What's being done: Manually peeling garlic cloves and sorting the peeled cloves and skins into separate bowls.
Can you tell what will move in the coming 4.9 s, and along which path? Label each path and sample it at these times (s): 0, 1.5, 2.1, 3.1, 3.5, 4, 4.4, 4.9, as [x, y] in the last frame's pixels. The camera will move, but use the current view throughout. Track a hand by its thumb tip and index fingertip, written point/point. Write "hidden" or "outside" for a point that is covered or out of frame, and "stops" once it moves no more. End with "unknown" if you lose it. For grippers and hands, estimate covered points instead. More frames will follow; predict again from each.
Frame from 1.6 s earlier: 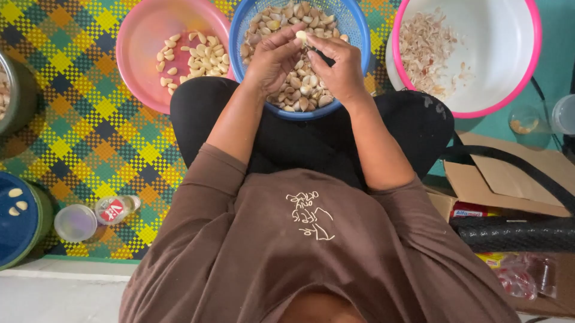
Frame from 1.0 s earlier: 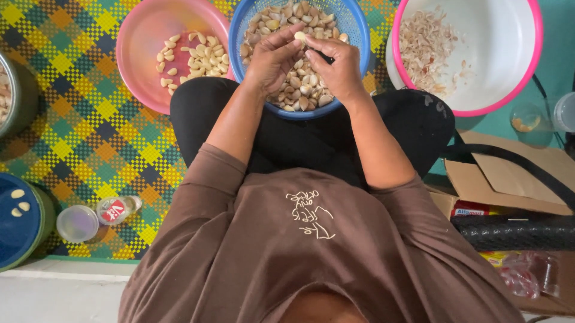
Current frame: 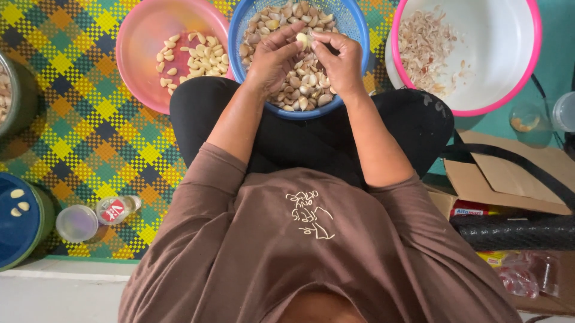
garlic clove: [302, 39] [279, 14] [281, 14] [299, 33] [303, 39] stops
small teal-handled knife: [330, 48] [478, 32] [476, 37] [344, 56] [331, 63] [326, 66] [326, 66] [331, 58]
left hand: [299, 45]/[302, 24] [272, 25]/[272, 2] [273, 25]/[274, 3] [286, 42]/[293, 24] [294, 48]/[299, 30] stops
right hand: [314, 45]/[312, 34] [471, 35]/[470, 31] [465, 33]/[471, 39] [329, 51]/[325, 37] [313, 57]/[310, 41] [308, 58]/[307, 41] [309, 56]/[306, 41] [315, 56]/[316, 35]

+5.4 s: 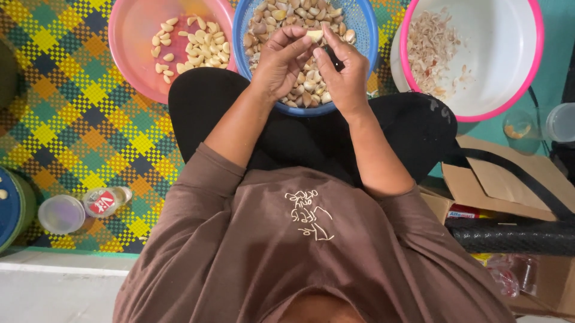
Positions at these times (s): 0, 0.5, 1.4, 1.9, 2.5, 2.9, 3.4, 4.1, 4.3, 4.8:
small teal-handled knife: [332, 56] [334, 57] [338, 60] [336, 60] [336, 58] [335, 58] [334, 76] [331, 56] [332, 55] [401, 62]
left hand: [303, 42]/[302, 33] [307, 46]/[304, 33] [313, 53]/[313, 37] [312, 53]/[312, 39] [312, 53]/[307, 40] [313, 53]/[306, 45] [311, 51]/[308, 36] [305, 45]/[305, 28] [305, 46]/[305, 29] [301, 49]/[299, 34]
right hand: [316, 54]/[323, 26] [319, 54]/[321, 29] [322, 51]/[320, 30] [321, 52]/[318, 30] [319, 53]/[316, 41] [318, 53]/[315, 42] [328, 49]/[325, 37] [315, 57]/[316, 32] [317, 57]/[315, 34] [353, 44]/[348, 24]

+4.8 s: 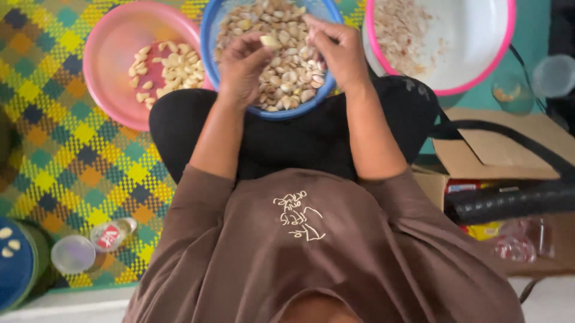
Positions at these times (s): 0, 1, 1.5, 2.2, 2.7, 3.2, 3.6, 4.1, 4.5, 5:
small teal-handled knife: [366, 46] [488, 35] [484, 24] hidden hidden hidden hidden hidden hidden hidden
blue colander of unpeeled garlic: [272, 49] [272, 49] [272, 49] [280, 45] [281, 32] outside outside outside outside outside
pink bowl of peeled garlic: [146, 66] [146, 66] [153, 64] [98, 40] [101, 20] stops
left hand: [266, 52]/[261, 38] [141, 88]/[124, 75] [154, 117]/[123, 131] [121, 83]/[131, 75] [169, 128]/[160, 111] [173, 125]/[160, 105] [181, 116]/[149, 102] [187, 121]/[154, 108] [186, 124]/[157, 112] [156, 104]/[134, 98]
right hand: [314, 37]/[306, 19] [479, 33]/[483, 21] [468, 13]/outside [281, 110]/[273, 98] [269, 87]/[276, 89] [258, 19]/[265, 22] outside outside [257, 22]/[260, 2] [284, 72]/[275, 62]

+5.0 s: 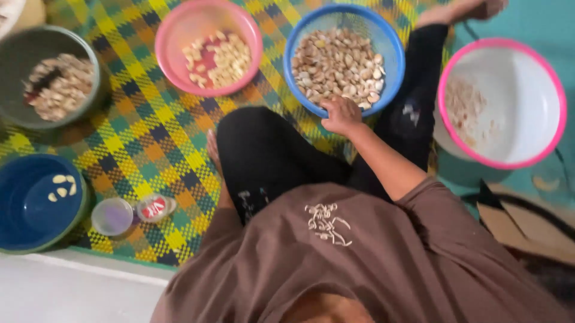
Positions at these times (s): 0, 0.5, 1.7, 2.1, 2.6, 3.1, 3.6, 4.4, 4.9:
blue colander of unpeeled garlic: [344, 61] [328, 65] [326, 109] stops
left hand: [212, 121]/[197, 113] [181, 75]/[166, 60] [341, 110]/[333, 88] [354, 135]/[348, 114] [332, 124]/[324, 128] [324, 81]/[331, 74] [330, 87]/[340, 80] [317, 132]/[316, 126] [317, 93]/[297, 98]
right hand: [330, 118]/[323, 108] [325, 134]/[322, 121] [378, 83]/[370, 83] [377, 83]/[368, 84] [364, 86]/[366, 88] [368, 84]/[366, 84] [365, 86]/[363, 87] stops

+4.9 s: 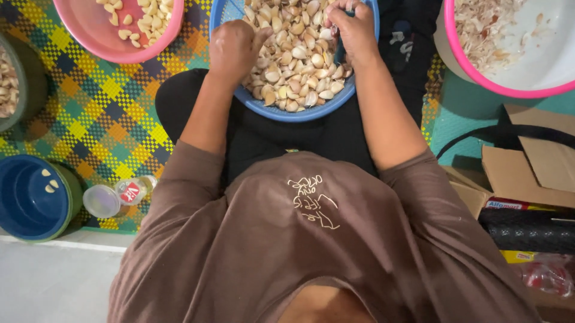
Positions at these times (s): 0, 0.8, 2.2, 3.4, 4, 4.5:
small teal-handled knife: [341, 45] [341, 48] [338, 41] [292, 64] [296, 56] [285, 47]
garlic clove: hidden hidden [271, 8] [258, 12] [267, 19] [267, 19]
left hand: [269, 32]/[245, 44] [264, 27]/[264, 17] [282, 17]/[278, 3] [255, 21]/[254, 2] [260, 25]/[263, 12] [266, 27]/[268, 9]
right hand: [330, 12]/[328, 14] [332, 10]/[330, 7] [328, 26]/[331, 2] [279, 36]/[264, 20] [288, 34]/[281, 15] [276, 41]/[268, 18]

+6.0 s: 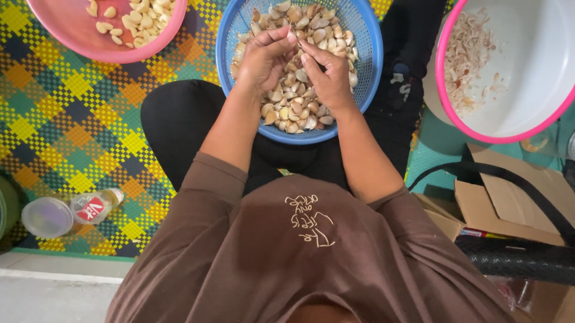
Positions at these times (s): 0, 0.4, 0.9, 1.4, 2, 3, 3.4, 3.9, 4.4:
small teal-handled knife: [316, 63] [317, 65] [321, 63] [352, 48] [318, 63] [318, 65] [316, 63] [314, 64] hidden
right hand: [304, 60]/[301, 41] [304, 61]/[300, 42] [307, 59]/[301, 42] [342, 33]/[341, 17] [305, 55]/[303, 30] [304, 57]/[301, 32] [305, 54]/[300, 33] [306, 56]/[300, 34] [313, 48]/[308, 26]

